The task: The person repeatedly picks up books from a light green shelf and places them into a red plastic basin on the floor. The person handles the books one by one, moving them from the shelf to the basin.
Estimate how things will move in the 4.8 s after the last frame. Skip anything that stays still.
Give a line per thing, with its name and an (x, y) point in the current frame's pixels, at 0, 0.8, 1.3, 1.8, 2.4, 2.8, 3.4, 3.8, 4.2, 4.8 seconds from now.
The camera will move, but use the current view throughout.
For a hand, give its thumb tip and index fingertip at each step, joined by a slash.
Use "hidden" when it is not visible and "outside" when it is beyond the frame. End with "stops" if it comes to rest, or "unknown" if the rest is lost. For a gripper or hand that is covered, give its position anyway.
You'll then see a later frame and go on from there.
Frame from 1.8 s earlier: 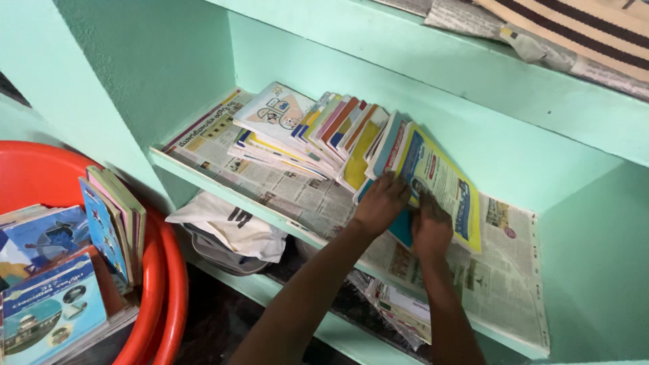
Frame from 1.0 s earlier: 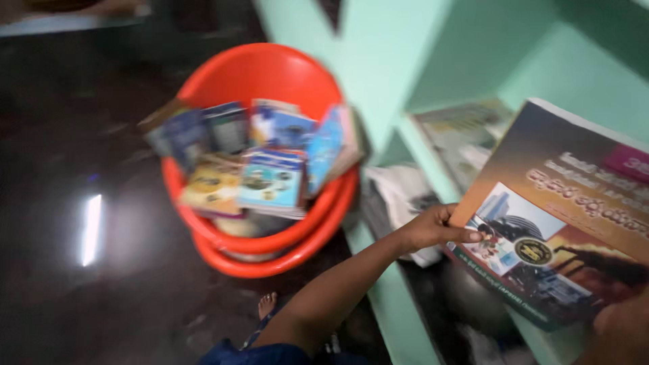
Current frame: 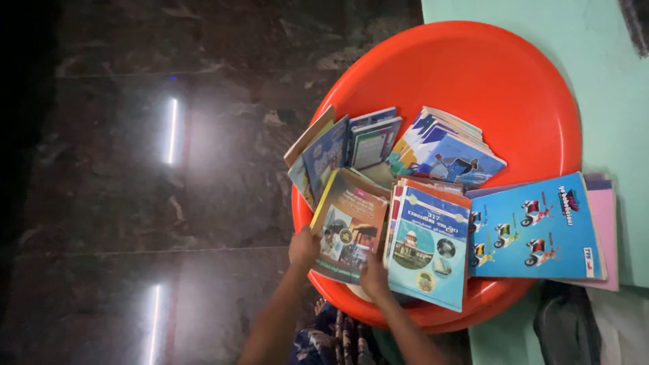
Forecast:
blue 317 textbook: (429, 246) (425, 245) (361, 232) (355, 235) hidden hidden hidden hidden hidden hidden
maroon and cream 305 textbook: hidden hidden (419, 247) (418, 244) (339, 228) (349, 230) (335, 199) stops
left hand: (318, 235)/(310, 233) (387, 266)/(375, 239) (315, 243)/(309, 226) (351, 250)/(352, 239) (316, 250)/(303, 238) (349, 257)/(346, 231) outside/(527, 355) outside outside outside
right hand: (362, 264)/(366, 245) (425, 275)/(449, 262) (360, 270)/(372, 253) (421, 263)/(427, 254) (359, 271)/(367, 249) (369, 278)/(369, 268) outside/(568, 355) outside outside outside

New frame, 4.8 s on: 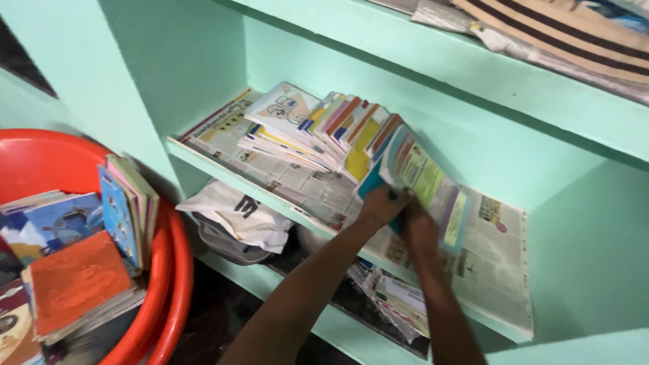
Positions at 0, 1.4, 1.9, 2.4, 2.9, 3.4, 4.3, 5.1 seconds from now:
teal 302 English textbook: (426, 188) (353, 168) (113, 235) (53, 308) (44, 313) (1, 323) stops
teal and yellow elephant notebook: (375, 185) (375, 185) hidden hidden hidden hidden (431, 206) (347, 149)
left hand: (407, 195)/(396, 202) (286, 184)/(316, 181) (126, 265)/(133, 258) (65, 342)/(62, 342) (70, 352)/(52, 360) (88, 314)/(66, 307) (399, 218)/(394, 212) (311, 156)/(324, 153)
right hand: (407, 210)/(409, 192) (372, 194)/(388, 178) (154, 237)/(158, 213) (122, 316)/(127, 300) (140, 320)/(127, 305) (174, 304)/(165, 292) (412, 233)/(419, 212) (386, 165)/(389, 163)

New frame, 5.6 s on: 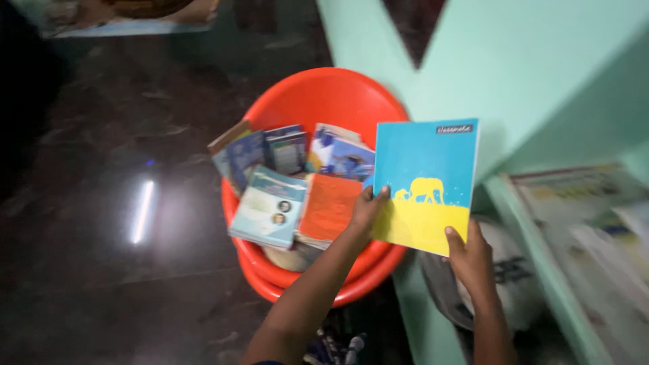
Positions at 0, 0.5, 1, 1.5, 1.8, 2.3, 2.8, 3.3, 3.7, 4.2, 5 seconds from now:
teal and yellow elephant notebook: (424, 187) (304, 191) (283, 199) (263, 198) (263, 198) (263, 198) (263, 198) (263, 198) (263, 198) (263, 198) hidden
purple General Science book: hidden hidden hidden hidden hidden outside outside outside (518, 213) (326, 171) (275, 193)
left hand: (387, 188)/(389, 191) (290, 217)/(290, 207) (265, 225)/(263, 215) (270, 220)/(273, 205) (374, 264)/(380, 263) outside outside outside (458, 202)/(456, 196) (302, 196)/(298, 176) (252, 215)/(247, 198)
right hand: (449, 230)/(455, 225) (333, 226)/(336, 222) (311, 259)/(315, 238) (321, 264)/(322, 258) (381, 284)/(380, 281) outside outside outside (531, 253)/(536, 244) (352, 208)/(354, 205) (304, 244)/(307, 242)

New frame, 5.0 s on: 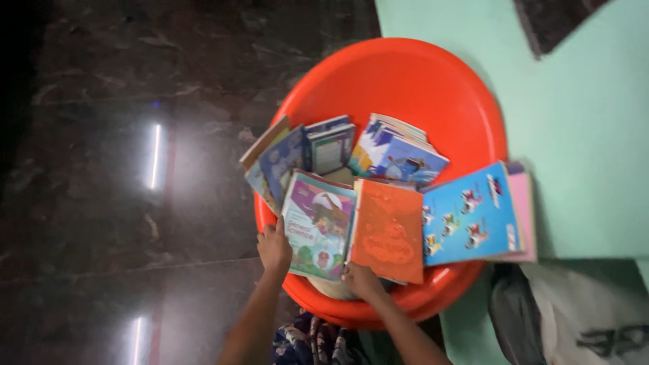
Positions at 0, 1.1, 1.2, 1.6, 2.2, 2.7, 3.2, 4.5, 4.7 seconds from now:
purple General Science book: (318, 226) hidden hidden hidden (314, 244) (314, 244) hidden hidden hidden
orange and yellow Classmate notebook: hidden outside outside outside outside (449, 241) (343, 213) (386, 262) (386, 262)
left hand: (285, 240)/(280, 218) outside outside outside outside (405, 233)/(406, 224) (322, 225)/(312, 214) outside outside
right hand: (343, 276)/(346, 272) outside outside outside outside (472, 261)/(471, 251) (359, 244)/(367, 239) outside outside

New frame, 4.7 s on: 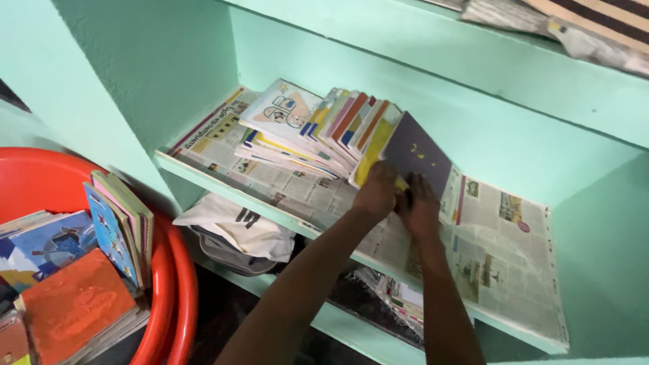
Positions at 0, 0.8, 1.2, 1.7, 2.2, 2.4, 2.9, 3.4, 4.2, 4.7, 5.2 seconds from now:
purple Studymate notebook: (418, 158) (421, 186) (351, 173) (78, 231) (37, 326) (45, 336) outside stops
yellow and gray flamingo notebook: (373, 150) (373, 150) (373, 150) (373, 150) (373, 150) (373, 150) (373, 150) (373, 150) (361, 160) (222, 179) (69, 270)
left hand: (395, 188)/(391, 166) (389, 184)/(379, 184) (329, 168)/(326, 153) (121, 257)/(131, 251) (67, 362)/(51, 355) outside (73, 338)/(46, 324) (303, 219)/(308, 196) (342, 154)/(346, 138) (177, 181)/(195, 192) (108, 312)/(89, 293)
right hand: (401, 191)/(413, 173) (413, 227)/(415, 198) (394, 209)/(400, 195) (162, 231)/(169, 212) (132, 314)/(134, 293) (137, 327)/(134, 299) (139, 306)/(139, 289) (345, 188)/(350, 176) (394, 208)/(395, 190) (265, 206)/(273, 177) (152, 255)/(156, 235)

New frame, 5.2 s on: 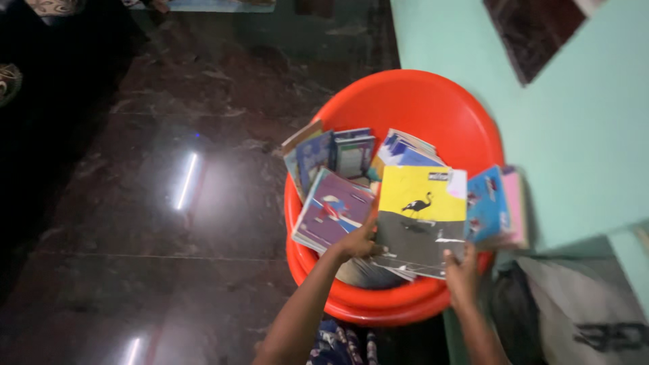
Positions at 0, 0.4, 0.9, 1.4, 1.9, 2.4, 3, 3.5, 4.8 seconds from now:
yellow and gray flamingo notebook: (421, 220) (340, 199) (323, 198) (323, 198) (323, 198) (323, 198) (323, 198) (323, 198) hidden
white multicolored Vijayanikethan notebook: outside outside outside outside outside outside outside (439, 176) (325, 200)
left hand: (384, 251)/(381, 219) (317, 223)/(313, 210) (297, 220)/(294, 202) outside outside outside outside/(638, 361) (389, 205)/(387, 198) (434, 266)/(441, 249)
right hand: (444, 250)/(460, 238) (360, 235)/(372, 228) (366, 256)/(372, 245) outside outside outside outside (438, 227)/(455, 213) (459, 270)/(454, 274)

